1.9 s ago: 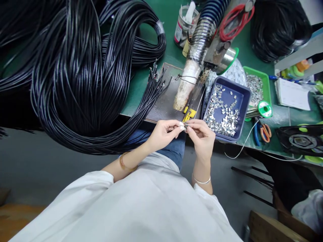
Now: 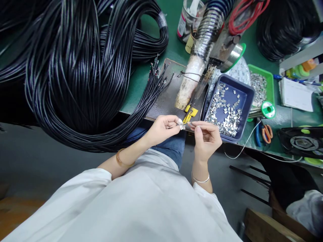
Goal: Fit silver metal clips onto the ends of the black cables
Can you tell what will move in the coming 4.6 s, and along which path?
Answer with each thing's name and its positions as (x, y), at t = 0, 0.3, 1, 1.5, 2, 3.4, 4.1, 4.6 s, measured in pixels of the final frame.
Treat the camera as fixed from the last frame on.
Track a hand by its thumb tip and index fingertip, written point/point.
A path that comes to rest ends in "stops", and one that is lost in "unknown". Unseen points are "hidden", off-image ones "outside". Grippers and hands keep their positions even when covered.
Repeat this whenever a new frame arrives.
black cable: (172, 125) (171, 123) (172, 118) (173, 117) (173, 118) (171, 119) (172, 119) (173, 126)
silver metal clip: (187, 125) (186, 124) (186, 118) (186, 116) (186, 117) (185, 118) (185, 118) (187, 126)
left hand: (185, 129)/(180, 129) (184, 126)/(184, 128) (185, 120)/(185, 120) (185, 119)/(185, 119) (184, 120)/(185, 119) (182, 121)/(185, 121) (183, 120)/(185, 120) (184, 128)/(185, 129)
right hand: (196, 127)/(197, 128) (193, 128)/(193, 128) (187, 125)/(187, 126) (188, 122)/(187, 121) (187, 122)/(188, 123) (186, 124)/(187, 125) (186, 123)/(186, 124) (190, 122)/(192, 124)

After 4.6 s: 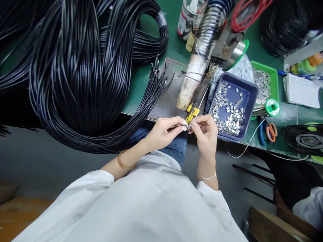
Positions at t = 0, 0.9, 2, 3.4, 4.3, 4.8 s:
black cable: (175, 126) (174, 120) (174, 124) (174, 120) (176, 142) hidden
silver metal clip: (189, 126) (189, 118) (187, 122) (188, 120) (183, 144) hidden
left hand: (186, 128)/(187, 130) (186, 120)/(185, 122) (186, 125)/(187, 124) (187, 121)/(186, 120) (179, 145)/(180, 145) (147, 110)/(145, 97)
right hand: (192, 122)/(194, 125) (190, 123)/(191, 125) (191, 127)/(190, 123) (188, 126)/(190, 128) (248, 143)/(251, 143) (218, 114)/(219, 117)

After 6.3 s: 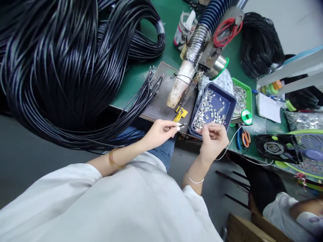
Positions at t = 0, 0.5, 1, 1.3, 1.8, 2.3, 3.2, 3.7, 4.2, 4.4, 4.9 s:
black cable: (172, 128) (166, 125) (164, 123) (163, 123) (164, 120) (166, 118) (166, 114) (166, 114) (165, 118) (165, 122) (165, 119)
silver metal clip: (203, 126) (179, 123) (176, 124) (176, 125) (178, 122) (178, 121) (178, 117) (178, 117) (177, 119) (178, 123) (178, 121)
left hand: (183, 131)/(184, 132) (178, 128)/(179, 127) (177, 126)/(173, 127) (178, 129)/(172, 129) (177, 123)/(174, 123) (179, 121)/(176, 122) (178, 117)/(177, 116) (178, 117)/(177, 116) (177, 121)/(175, 122) (176, 127)/(176, 128) (175, 122)/(176, 123)
right hand: (204, 124)/(207, 129) (181, 125)/(180, 125) (183, 127)/(182, 123) (179, 127)/(177, 124) (182, 129)/(181, 128) (178, 127)/(179, 127) (177, 123)/(177, 123) (178, 122)/(177, 122) (180, 124)/(180, 123) stops

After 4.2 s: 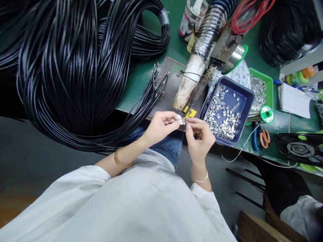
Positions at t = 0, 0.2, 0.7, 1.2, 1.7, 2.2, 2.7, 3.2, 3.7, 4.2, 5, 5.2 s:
black cable: (172, 121) (172, 125) (171, 122) (172, 118) (172, 120) (172, 127) (172, 128) (172, 122) (171, 119) (172, 119) hidden hidden
left hand: (184, 124)/(183, 125) (184, 131)/(184, 131) (182, 125)/(183, 126) (183, 120)/(181, 122) (183, 123)/(183, 125) (180, 127)/(182, 127) (180, 128)/(180, 129) (182, 124)/(181, 125) (182, 120)/(182, 122) (182, 120)/(184, 121) (172, 145)/(175, 144) (145, 108)/(147, 100)
right hand: (188, 127)/(188, 126) (188, 127)/(187, 126) (186, 128)/(186, 127) (186, 123)/(185, 122) (186, 125)/(186, 125) (187, 126)/(188, 126) (189, 127)/(189, 126) (185, 127)/(185, 128) (185, 127)/(185, 128) (184, 127)/(185, 127) (240, 135)/(238, 140) (219, 123)/(219, 125)

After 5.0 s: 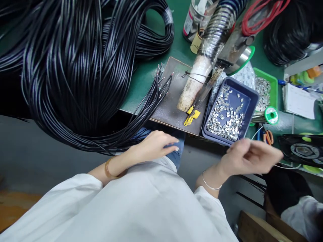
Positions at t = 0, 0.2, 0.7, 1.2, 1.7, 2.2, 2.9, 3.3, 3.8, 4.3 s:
black cable: hidden hidden (132, 109) (180, 135) (177, 129) (176, 132) (174, 125) (174, 124) (174, 122) (176, 121)
silver metal clip: hidden hidden hidden (213, 124) (191, 128) (190, 130) (189, 128) (187, 128) (189, 124) (190, 120)
left hand: (176, 146)/(179, 145) (150, 109)/(152, 101) (135, 111)/(138, 113) (194, 139)/(192, 139) (194, 134)/(189, 133) (190, 132)/(185, 139) (189, 129)/(183, 131) (189, 128)/(185, 129) (188, 125)/(187, 126) (189, 124)/(187, 123)
right hand: (247, 138)/(244, 142) (223, 124)/(223, 126) (224, 117)/(223, 119) (216, 125)/(219, 130) (193, 128)/(191, 128) (192, 130)/(192, 131) (191, 131)/(191, 130) (198, 131)/(199, 130) (191, 131)/(191, 132) (192, 127)/(192, 127)

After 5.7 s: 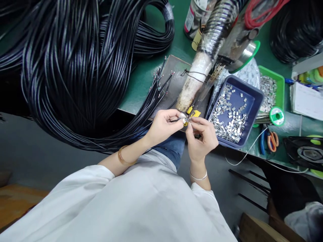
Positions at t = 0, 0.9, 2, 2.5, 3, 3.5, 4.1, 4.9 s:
black cable: (174, 120) (174, 121) (174, 122) (173, 119) (173, 122) (173, 130) (174, 132) (174, 121)
silver metal clip: (188, 119) (189, 121) (190, 122) (187, 117) (189, 121) (189, 129) (187, 128) (189, 120)
left hand: (187, 122)/(185, 123) (186, 123)/(186, 124) (188, 125)/(186, 124) (189, 122)/(187, 122) (185, 126)/(188, 126) (185, 133)/(190, 130) (182, 133)/(189, 130) (187, 123)/(188, 123)
right hand: (190, 125)/(190, 125) (189, 128)/(190, 128) (189, 129)/(191, 130) (188, 123)/(188, 123) (189, 127)/(190, 128) (194, 133)/(196, 135) (188, 129)/(187, 131) (190, 126)/(191, 127)

